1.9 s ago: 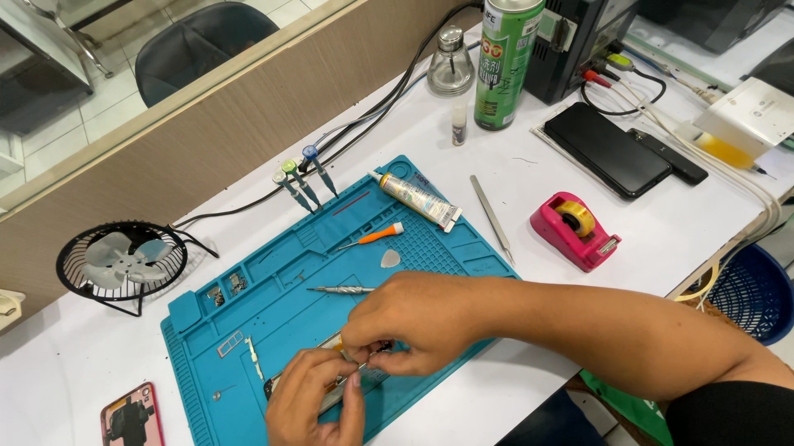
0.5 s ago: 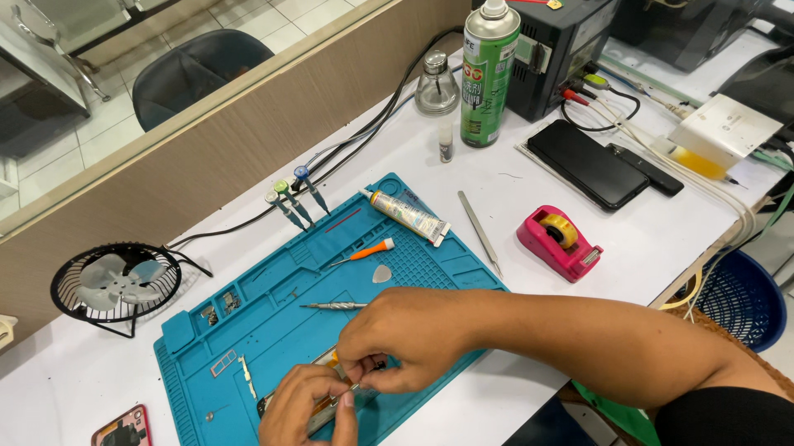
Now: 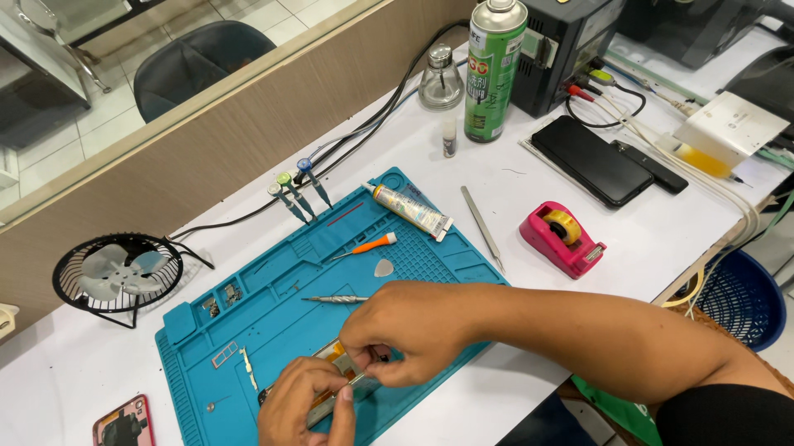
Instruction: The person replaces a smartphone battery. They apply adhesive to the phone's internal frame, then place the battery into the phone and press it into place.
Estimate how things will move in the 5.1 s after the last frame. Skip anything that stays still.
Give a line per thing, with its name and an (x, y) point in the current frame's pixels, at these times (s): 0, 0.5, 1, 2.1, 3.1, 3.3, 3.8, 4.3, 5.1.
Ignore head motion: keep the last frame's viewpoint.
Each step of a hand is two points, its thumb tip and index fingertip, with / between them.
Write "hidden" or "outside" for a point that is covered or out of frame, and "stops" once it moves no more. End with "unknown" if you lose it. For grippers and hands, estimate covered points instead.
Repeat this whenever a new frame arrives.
phone battery with green tab: (357, 387) (245, 416) (203, 435) (206, 434) (190, 384) (199, 390) (221, 433) (189, 401) (258, 326)
opened smartphone frame: (326, 367) (326, 367) (326, 367) (326, 367) (328, 379) (331, 381) (329, 382) (285, 323) (327, 352)
left hand: (347, 380)/(348, 393) (325, 385)/(328, 396) (336, 387)/(333, 383) (329, 382)/(332, 387) (336, 408)/(309, 353) (330, 406)/(314, 364) (309, 402)/(305, 351) (254, 379)/(232, 318) (302, 357)/(271, 329)
right hand: (381, 369)/(377, 371) (364, 373)/(370, 366) (360, 375)/(358, 367) (366, 362)/(364, 365) (352, 288)/(351, 288) (349, 293)/(356, 302) (355, 357)/(351, 346) (336, 298)/(337, 288) (350, 297)/(345, 258)

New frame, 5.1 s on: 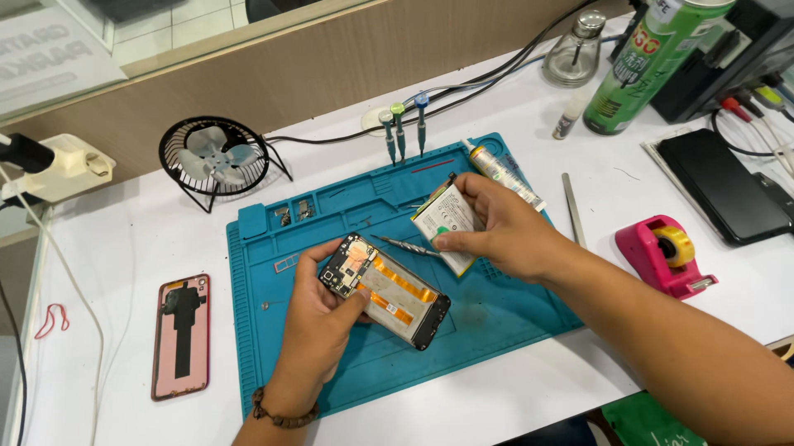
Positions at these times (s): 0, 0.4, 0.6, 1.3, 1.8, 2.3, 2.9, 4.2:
phone battery with green tab: (448, 228) (512, 194) (516, 203) (480, 238) (464, 251) (464, 251) (464, 251) (457, 244)
opened smartphone frame: (385, 291) (385, 299) (386, 299) (401, 316) (404, 326) (405, 329) (404, 331) (397, 316)
silver precision screwdriver: (409, 247) (409, 247) (409, 247) (409, 247) (409, 247) (414, 218) (440, 196) (445, 202)
left hand: (368, 287)/(345, 252) (368, 288)/(349, 258) (370, 288)/(353, 250) (378, 295)/(367, 278) (382, 300)/(377, 297) (377, 305)/(380, 297) (375, 308)/(376, 303) (360, 295)/(369, 296)
right hand: (436, 245)/(439, 206) (454, 202)/(455, 183) (459, 195)/(450, 188) (450, 235)/(434, 209) (435, 241)/(436, 223) (434, 229)/(441, 222) (461, 192)/(460, 187) (449, 256)/(445, 227)

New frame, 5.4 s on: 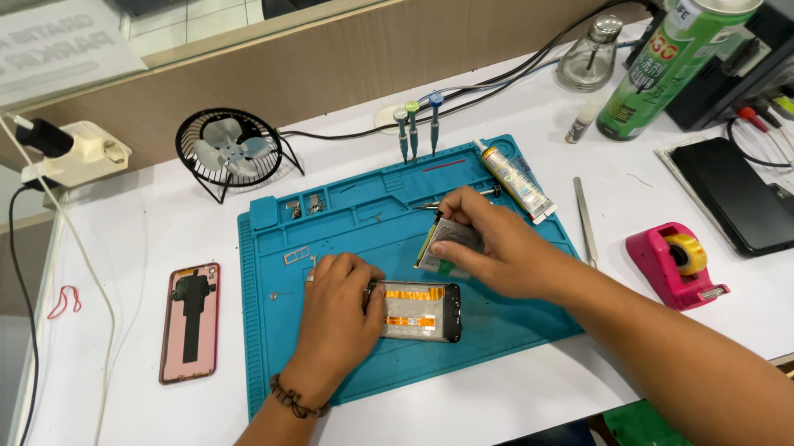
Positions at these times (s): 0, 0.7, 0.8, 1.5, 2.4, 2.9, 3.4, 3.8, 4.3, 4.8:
phone battery with green tab: (450, 247) (399, 295) (409, 294) (426, 297) (423, 299) (422, 298) (422, 299) (418, 302) (412, 296) (410, 298)
left hand: (382, 285)/(382, 280) (393, 297)/(396, 298) (394, 296)/(397, 296) (390, 296)/(395, 295) (395, 294)/(397, 295) (392, 293)/(395, 294) (393, 296)/(396, 298) (396, 297)/(399, 302) (394, 292)/(395, 296) (394, 299)/(394, 299)
right hand: (437, 247)/(446, 225) (412, 288)/(412, 289) (414, 289)/(414, 288) (427, 289)/(422, 286) (427, 287)/(427, 285) (428, 288)/(427, 284) (434, 286)/(432, 288) (431, 290)/(428, 291) (427, 288)/(422, 284) (426, 290)/(423, 283)

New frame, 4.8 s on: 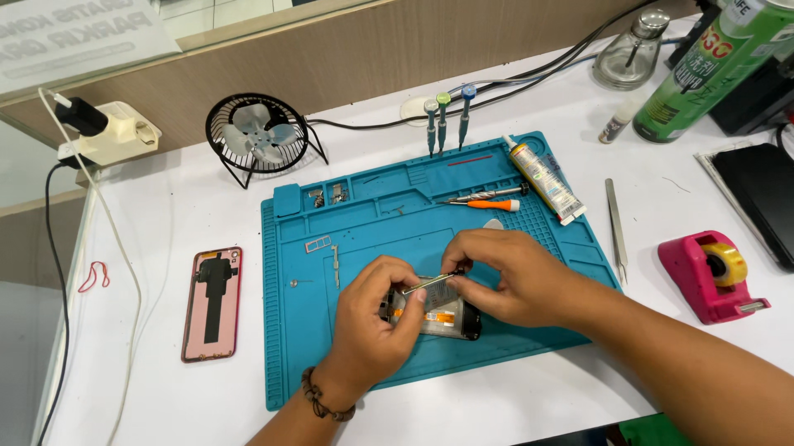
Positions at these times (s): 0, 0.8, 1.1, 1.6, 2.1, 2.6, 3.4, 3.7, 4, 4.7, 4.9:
phone battery with green tab: (434, 291) (455, 237) (444, 246) (438, 252) (435, 250) (429, 252) (438, 251) stops
opened smartphone frame: (434, 316) (421, 303) (420, 304) (415, 304) (416, 297) (428, 309) (434, 316) (435, 320) stops
desk drawer with wooden front: hidden hidden hidden hidden hidden hidden hidden hidden hidden (769, 383) outside
left hand: (419, 291)/(419, 291) (398, 313)/(390, 243) (388, 335)/(395, 263) (387, 338)/(391, 273) (391, 334)/(393, 272) (396, 348)/(403, 283) (388, 322)/(400, 294) (392, 332)/(392, 299) (406, 362)/(393, 297) (371, 339)/(361, 279) (388, 333)/(375, 272)
right hand: (451, 285)/(448, 277) (465, 228)/(451, 209) (455, 234)/(436, 214) (443, 240)/(424, 215) (435, 244)/(427, 209) (437, 243)/(430, 214) (622, 249)/(618, 229) (624, 267)/(615, 253) (627, 264)/(618, 253) (763, 416)/(785, 398) (779, 422)/outside

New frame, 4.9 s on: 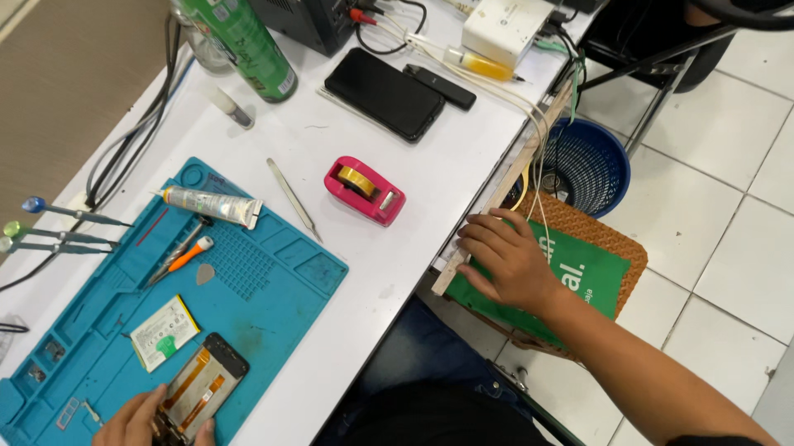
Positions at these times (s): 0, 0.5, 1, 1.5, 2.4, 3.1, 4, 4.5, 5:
desk drawer with wooden front: (506, 186) (546, 206) (538, 199) (538, 199) (538, 199) (538, 199) (538, 199) (545, 211) (576, 217)
left hand: (212, 415)/(161, 379) (219, 420)/(161, 391) (227, 420)/(168, 391) (225, 418)/(172, 390) outside outside/(141, 431) (206, 437)/(152, 413) (380, 383)/(342, 342) (371, 383)/(330, 343)
right hand: (455, 264)/(458, 244) (483, 251)/(487, 249) (491, 236)/(495, 226) (480, 232)/(481, 227) (324, 381)/(317, 351) (320, 387)/(315, 362) (460, 285)/(454, 285) (484, 270)/(499, 273) (503, 264)/(507, 245)

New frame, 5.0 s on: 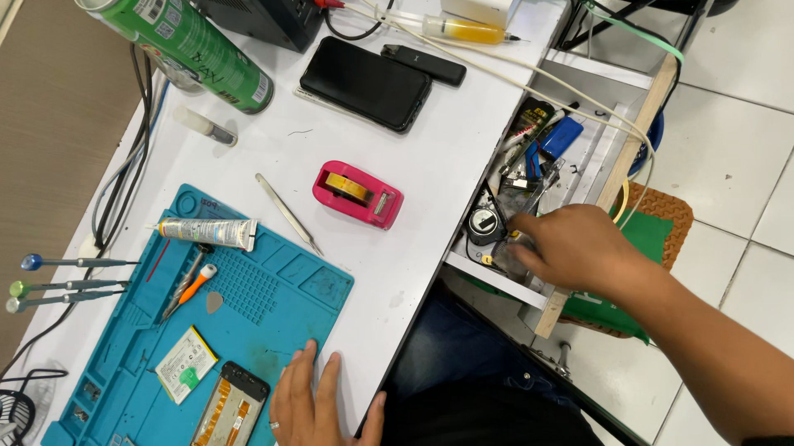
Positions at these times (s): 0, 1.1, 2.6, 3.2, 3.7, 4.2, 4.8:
yellow and silver adhesive tube: (207, 232) (207, 232) (203, 230) (151, 420) outside (147, 443) (150, 424)
small white tube cap: (151, 227) (151, 227) (151, 227) outside outside outside outside
left hand: (384, 391)/(335, 356) (381, 394)/(333, 359) outside outside outside outside outside
right hand: (514, 248)/(517, 226) (499, 252)/(490, 217) (212, 255)/(180, 224) outside outside outside outside

